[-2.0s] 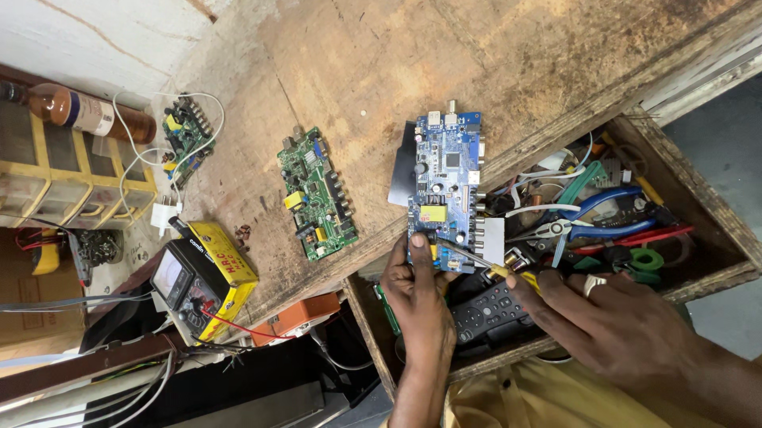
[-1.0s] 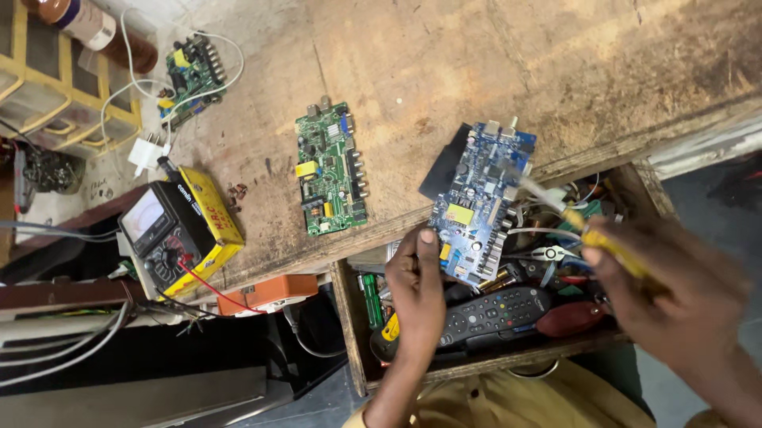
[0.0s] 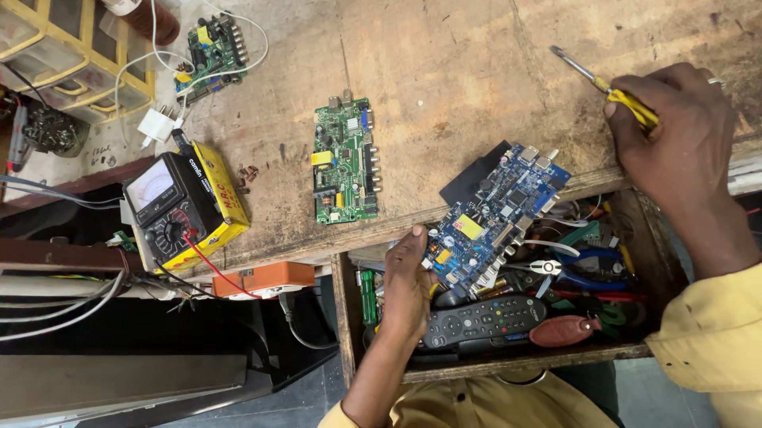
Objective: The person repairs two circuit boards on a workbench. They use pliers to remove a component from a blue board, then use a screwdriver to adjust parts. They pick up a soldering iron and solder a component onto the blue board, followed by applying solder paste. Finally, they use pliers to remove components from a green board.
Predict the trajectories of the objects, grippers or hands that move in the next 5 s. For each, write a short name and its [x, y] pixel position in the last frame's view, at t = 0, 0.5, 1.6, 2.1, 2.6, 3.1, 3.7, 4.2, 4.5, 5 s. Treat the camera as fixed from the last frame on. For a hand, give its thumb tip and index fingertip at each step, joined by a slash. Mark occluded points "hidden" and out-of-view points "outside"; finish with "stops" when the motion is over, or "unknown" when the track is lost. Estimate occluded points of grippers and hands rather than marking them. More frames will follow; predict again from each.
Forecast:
blue circuit board: [497, 220] [497, 216] [502, 214] [506, 219] [492, 254] [467, 238] [466, 237] [420, 206] [417, 191] [417, 172]
left hand: [418, 229]/[442, 235] [425, 234]/[446, 233] [430, 237]/[451, 227] [432, 231]/[453, 228] [425, 217]/[438, 201] [420, 199]/[434, 195] [422, 206]/[448, 184] [387, 175]/[404, 166] [382, 170]/[399, 161] [381, 149]/[396, 138]
right hand: [619, 108]/[622, 93] [620, 114]/[628, 92] [627, 115]/[640, 95] [559, 184]/[557, 139] [514, 351]/[513, 327] [484, 340]/[464, 312] [488, 350]/[466, 320] outside outside outside

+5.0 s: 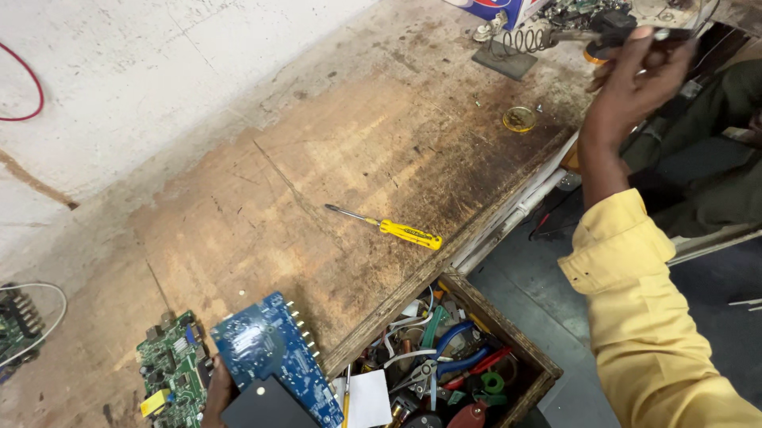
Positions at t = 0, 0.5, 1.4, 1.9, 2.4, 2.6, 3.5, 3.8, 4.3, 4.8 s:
blue circuit board: [274, 371] [265, 369] [260, 377] [269, 413] [267, 419] [264, 422] [259, 424] stops
black-handled soldering iron: [613, 36] [595, 104] [567, 109] [456, 222] [324, 356] [321, 357] [311, 367] [307, 373] stops
left hand: [224, 375]/[237, 352] [221, 332]/[225, 315] [249, 306]/[250, 293] [201, 396]/[237, 368] [205, 397]/[237, 389] [200, 405]/[230, 390] [196, 410]/[228, 392] [198, 407]/[226, 390] [204, 409]/[216, 391] [201, 409]/[222, 386]
right hand: [642, 40]/[647, 36] [640, 97]/[638, 107] [618, 99]/[613, 119] unknown

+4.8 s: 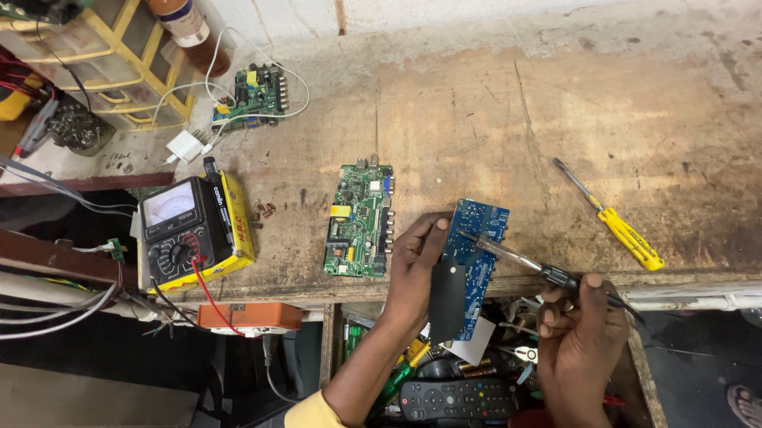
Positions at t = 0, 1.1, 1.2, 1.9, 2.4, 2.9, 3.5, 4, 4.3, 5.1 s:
left hand: [444, 221]/[462, 219] [448, 220]/[467, 218] [449, 220]/[467, 218] [452, 221]/[471, 213] [454, 225]/[471, 215] [453, 226]/[470, 216] [454, 225]/[471, 216] [455, 225]/[469, 209] [455, 223]/[469, 204] [457, 228]/[473, 210]

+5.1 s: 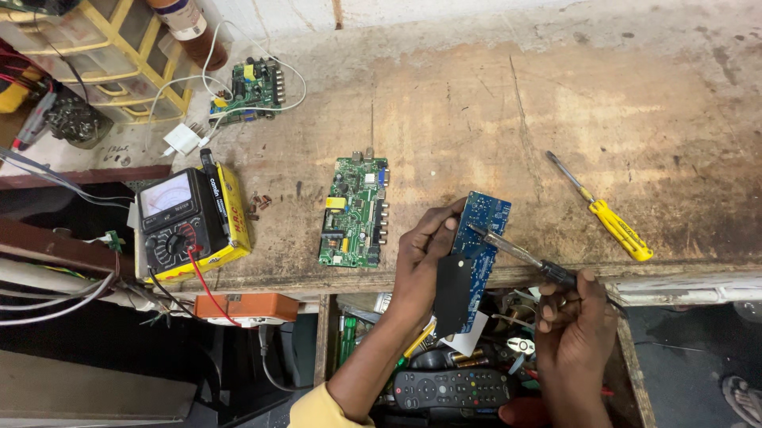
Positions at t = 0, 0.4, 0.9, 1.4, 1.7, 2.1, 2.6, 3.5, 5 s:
black-handled soldering iron: [544, 266] [546, 269] [544, 270] [545, 271] [546, 274] [551, 281] [548, 307] [563, 295] [565, 295]
right hand: [592, 273]/[572, 285] [592, 274]/[572, 290] [585, 274]/[571, 284] [585, 276]/[574, 285] [590, 282]/[571, 292] [599, 299]/[584, 300] [585, 340]/[589, 311] [608, 326]/[611, 307] [612, 328]/[614, 316]

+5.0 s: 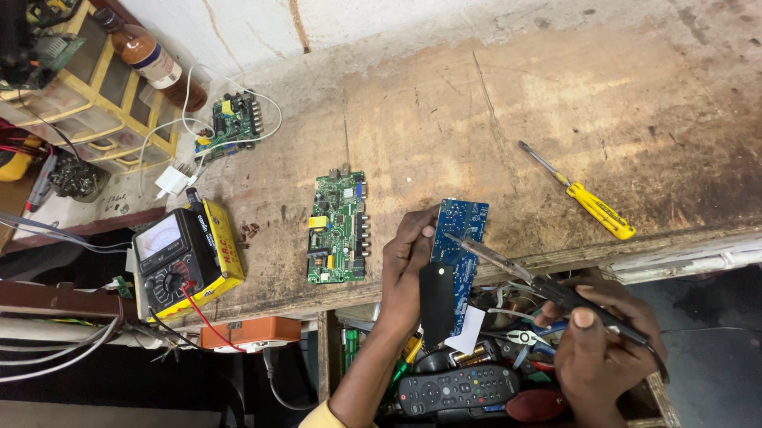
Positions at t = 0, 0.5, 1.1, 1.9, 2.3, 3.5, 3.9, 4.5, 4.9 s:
black-handled soldering iron: [537, 283] [535, 282] [538, 281] [538, 283] [540, 280] [546, 281] [543, 282] [545, 283] [555, 281]
right hand: [584, 309]/[588, 297] [580, 307]/[583, 294] [585, 308]/[585, 296] [588, 308]/[587, 296] [589, 303]/[585, 292] [593, 307]/[596, 293] [588, 309]/[590, 293] [593, 303]/[595, 292] [595, 296]/[600, 285]

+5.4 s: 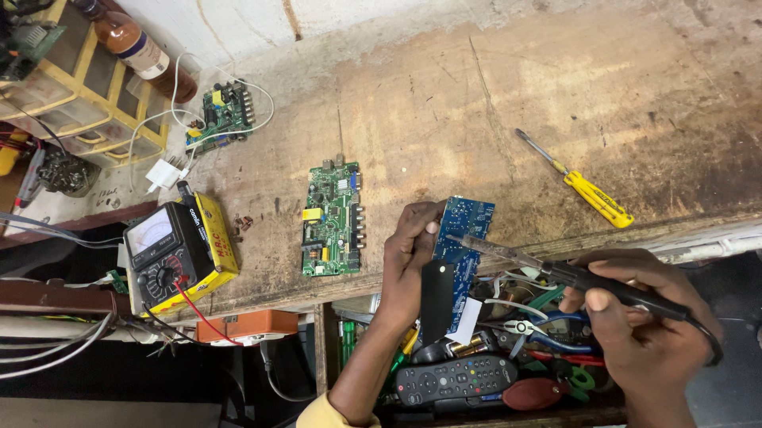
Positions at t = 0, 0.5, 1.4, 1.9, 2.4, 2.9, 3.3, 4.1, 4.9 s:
blue circuit board: [457, 264] [459, 266] [493, 278] [493, 262] [471, 274] [431, 263] stops
black-handled soldering iron: [550, 269] [567, 264] [562, 217] [557, 220] [551, 233] [527, 254] [514, 245] [522, 255] [518, 253]
left hand: [434, 226]/[452, 205] [437, 224]/[454, 203] [493, 245]/[481, 232] [488, 248]/[482, 233] [440, 230]/[458, 226] [404, 220]/[421, 220] stops
right hand: [594, 284]/[603, 272] [620, 288]/[626, 263] [512, 279]/[556, 234] [504, 282]/[554, 236] [545, 296]/[556, 252] [590, 272]/[559, 266] [558, 245]/[546, 255] [577, 269]/[556, 257] [574, 264]/[558, 252]

